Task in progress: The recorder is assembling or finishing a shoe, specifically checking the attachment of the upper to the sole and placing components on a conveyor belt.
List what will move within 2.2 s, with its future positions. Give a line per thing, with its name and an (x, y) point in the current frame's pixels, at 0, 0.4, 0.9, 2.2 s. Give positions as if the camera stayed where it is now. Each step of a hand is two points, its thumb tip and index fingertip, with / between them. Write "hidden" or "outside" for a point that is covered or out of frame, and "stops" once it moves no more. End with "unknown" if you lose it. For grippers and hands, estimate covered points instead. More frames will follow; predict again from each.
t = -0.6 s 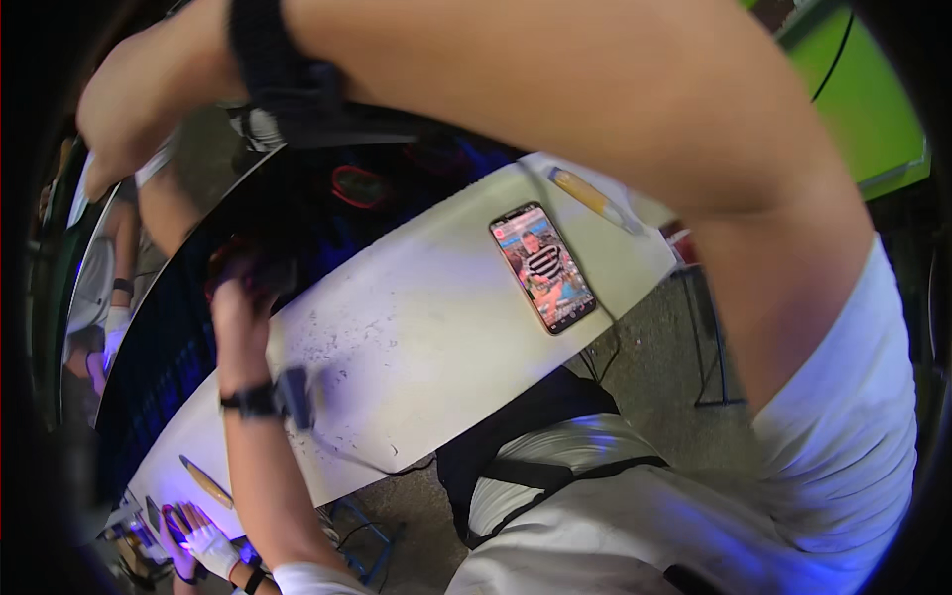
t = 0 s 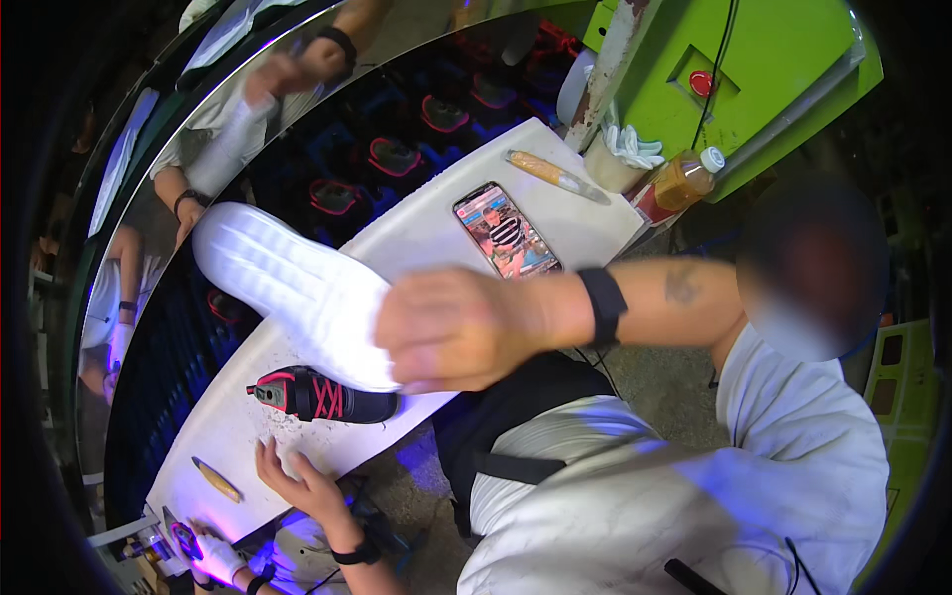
white shoe sole: (305, 295) (413, 323) stops
left hand: (289, 452)/(270, 439) (322, 452)/(305, 447) (330, 451)/(317, 445) (324, 439)/(306, 431)
right hand: (403, 381)/(406, 363) (469, 385)/(457, 352) stops

